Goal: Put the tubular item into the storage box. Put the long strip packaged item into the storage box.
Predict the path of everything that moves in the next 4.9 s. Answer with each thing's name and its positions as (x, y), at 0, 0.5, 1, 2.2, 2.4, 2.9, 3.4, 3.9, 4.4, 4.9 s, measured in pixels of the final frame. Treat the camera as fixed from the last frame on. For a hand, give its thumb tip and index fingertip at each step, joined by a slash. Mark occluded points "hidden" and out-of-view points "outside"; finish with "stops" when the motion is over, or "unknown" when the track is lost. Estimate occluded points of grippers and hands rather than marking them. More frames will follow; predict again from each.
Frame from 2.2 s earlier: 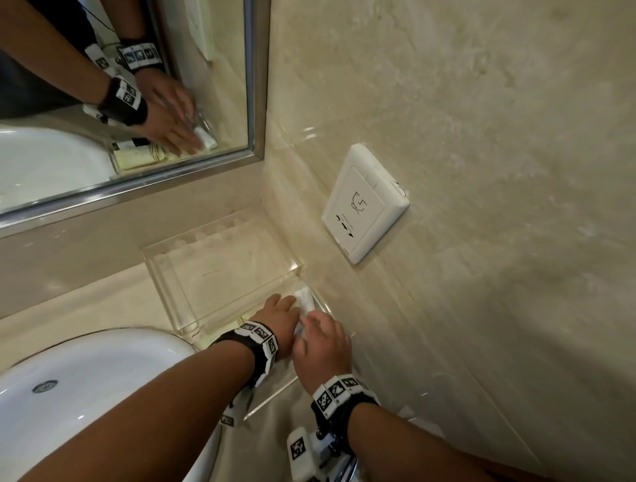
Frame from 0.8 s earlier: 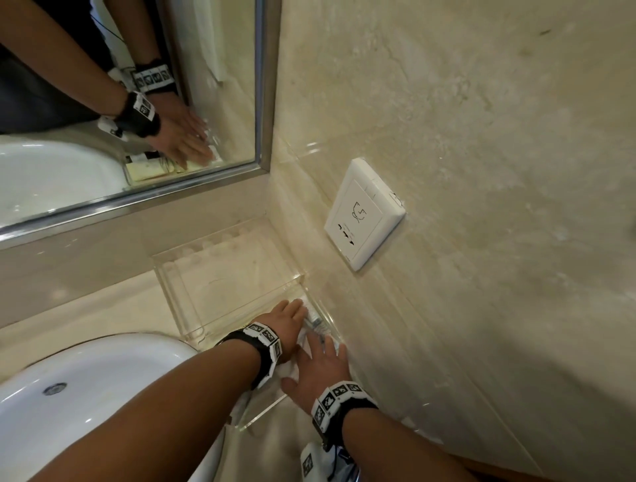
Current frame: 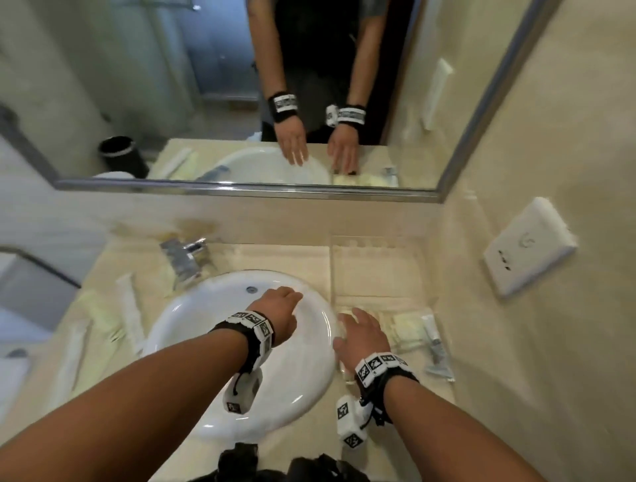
long yellow packet: (97, 360) (97, 360) (97, 360) hidden hidden (103, 339) (73, 318) (72, 304) (91, 276) (199, 293)
long yellow packet: (100, 313) (100, 313) (100, 313) (91, 309) (91, 307) (140, 267) (142, 272) (120, 258) (107, 274) (202, 293)
long yellow packet: hidden (171, 269) (171, 269) (171, 269) (171, 269) (171, 269) (166, 267) (144, 255) (131, 270) (216, 292)
left hand: (292, 313)/(299, 290) (154, 348)/(158, 324) (20, 388)/(24, 363) (101, 365)/(90, 364) (98, 364)/(90, 366) (102, 351)/(93, 353) (88, 312)/(68, 318) (85, 296)/(68, 299) (103, 281)/(105, 264) (191, 255)/(195, 264)
right hand: (339, 339)/(341, 314) (226, 338)/(223, 315) (143, 354)/(147, 331) (103, 324)/(113, 310) (104, 322)/(111, 314) (149, 284)/(157, 278) (155, 290)/(163, 283) (117, 279)/(121, 282) (119, 290)/(114, 276) (217, 313)/(213, 298)

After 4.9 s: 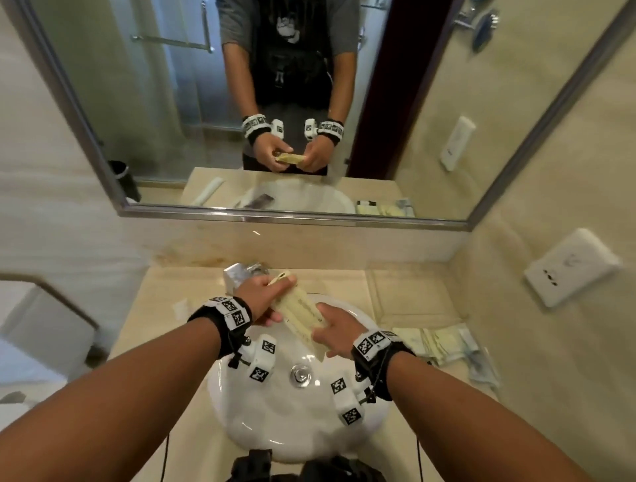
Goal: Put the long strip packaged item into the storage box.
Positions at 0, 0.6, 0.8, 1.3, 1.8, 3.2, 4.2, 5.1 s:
long yellow packet: (299, 313) (375, 355) (395, 367) (425, 368) (426, 380) (429, 380) (429, 382) (420, 384)
long yellow packet: (299, 313) (377, 354) (397, 366) (427, 367) (428, 379) (430, 380) (430, 382) (420, 384)
long yellow packet: (299, 313) (372, 356) (392, 368) (422, 369) (424, 381) (428, 381) (428, 382) (420, 384)
left hand: (297, 278)/(286, 286) (363, 321)/(360, 336) (386, 340)/(386, 352) (405, 357)/(412, 358) (413, 370)/(407, 365) (414, 371)/(411, 375) (420, 355)/(420, 348) (419, 363)/(427, 348)
right hand: (315, 332)/(306, 317) (384, 375)/(382, 345) (416, 378)/(405, 360) (461, 373)/(448, 363) (459, 383)/(442, 364) (458, 373)/(449, 362) (464, 371)/(454, 365) (446, 376)/(441, 368)

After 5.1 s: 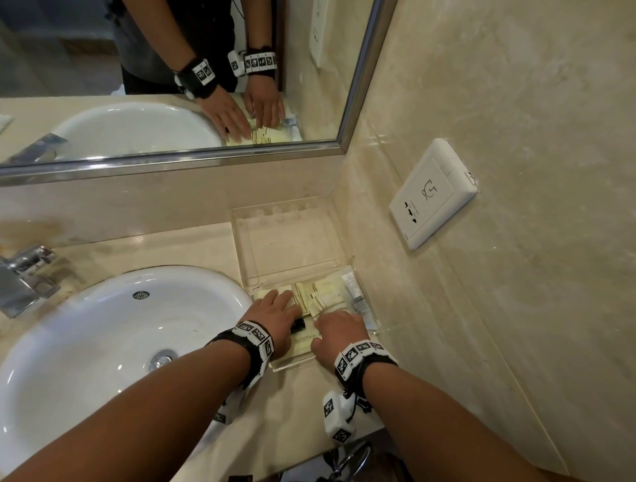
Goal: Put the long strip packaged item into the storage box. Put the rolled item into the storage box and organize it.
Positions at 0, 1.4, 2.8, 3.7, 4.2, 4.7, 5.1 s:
long white packet: hidden hidden outside outside outside (133, 317) (265, 319)
long white packet: outside outside outside outside outside (156, 302) (281, 316)
left hand: (283, 332)/(298, 309) (271, 323)/(270, 293) outside outside outside (143, 345)/(142, 337) (259, 347)/(255, 339)
right hand: (317, 338)/(318, 325) (311, 319)/(305, 302) outside outside outside (132, 348)/(140, 345) (255, 344)/(252, 352)

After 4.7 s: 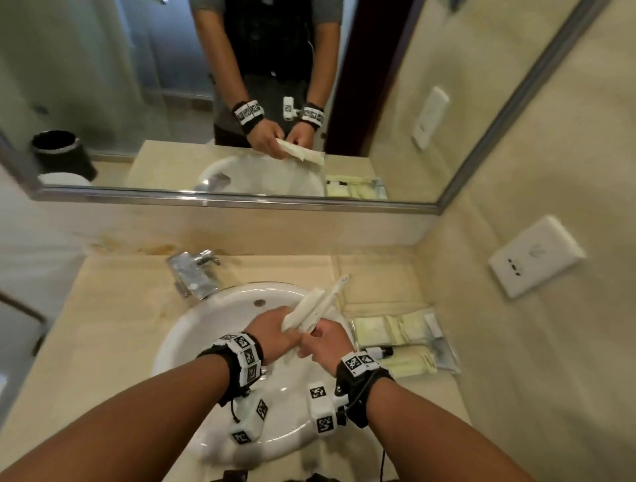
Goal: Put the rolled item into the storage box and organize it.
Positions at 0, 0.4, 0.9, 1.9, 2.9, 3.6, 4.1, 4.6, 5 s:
long white packet: (300, 312) (380, 336) (398, 342) (396, 344) (415, 346) (415, 353) (410, 354) stops
long white packet: (325, 303) (406, 333) (430, 348) (423, 349) (437, 355) stops
left hand: (307, 334)/(303, 329) (375, 359)/(369, 352) (389, 353)/(383, 349) (380, 354)/(378, 350) (383, 345)/(383, 346) (393, 371)/(384, 357) (409, 360)/(398, 323) (405, 364)/(390, 343) (408, 361)/(393, 342)
right hand: (292, 336)/(294, 336) (371, 356)/(368, 362) (422, 364)/(422, 365) (415, 358)/(409, 347) (440, 332)/(438, 341) (439, 353)/(444, 349) (423, 350)/(423, 328) (409, 341)/(410, 321) (407, 337)/(404, 317)

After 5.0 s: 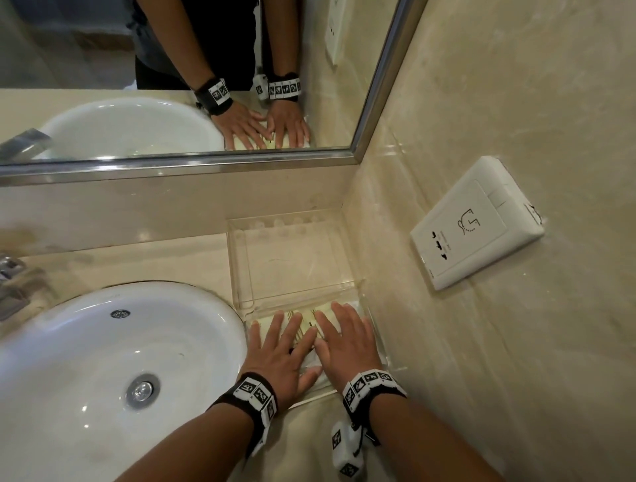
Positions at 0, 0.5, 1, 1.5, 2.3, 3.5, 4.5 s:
clear plastic storage box tray: (313, 350) (313, 350) (313, 350) (313, 350) (313, 350) (313, 345) (307, 331)
left hand: (319, 369)/(307, 340) (319, 366)/(310, 328) (321, 366)/(313, 326) (316, 367)/(309, 341) (320, 366)/(313, 325) (277, 414)/(267, 341) (271, 391)/(264, 329)
right hand: (319, 337)/(320, 308) (318, 339)/(318, 308) (319, 339)/(318, 308) (319, 337)/(324, 314) (318, 333)/(325, 303) (353, 388)/(346, 375) (347, 367)/(339, 357)

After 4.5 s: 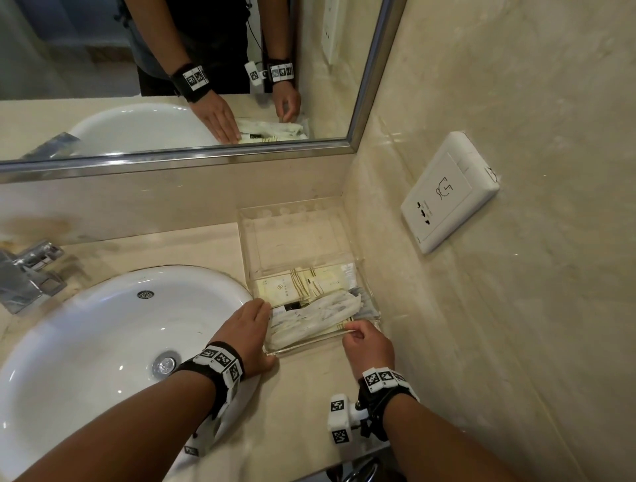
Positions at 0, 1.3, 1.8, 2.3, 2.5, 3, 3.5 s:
clear plastic storage box tray: (313, 305) (306, 277) (303, 267) (303, 261) (302, 259) (301, 253) (298, 247)
left hand: (282, 355)/(274, 303) (256, 320)/(286, 294) (260, 314)/(281, 298) (257, 313)/(275, 291) (252, 310)/(266, 288) (245, 297)/(254, 291) (248, 291)/(258, 282)
right hand: (350, 336)/(343, 328) (341, 311)/(332, 301) (330, 304)/(328, 290) (325, 292)/(336, 268) (325, 292)/(335, 265) (324, 284)/(334, 264) (324, 276)/(329, 266)

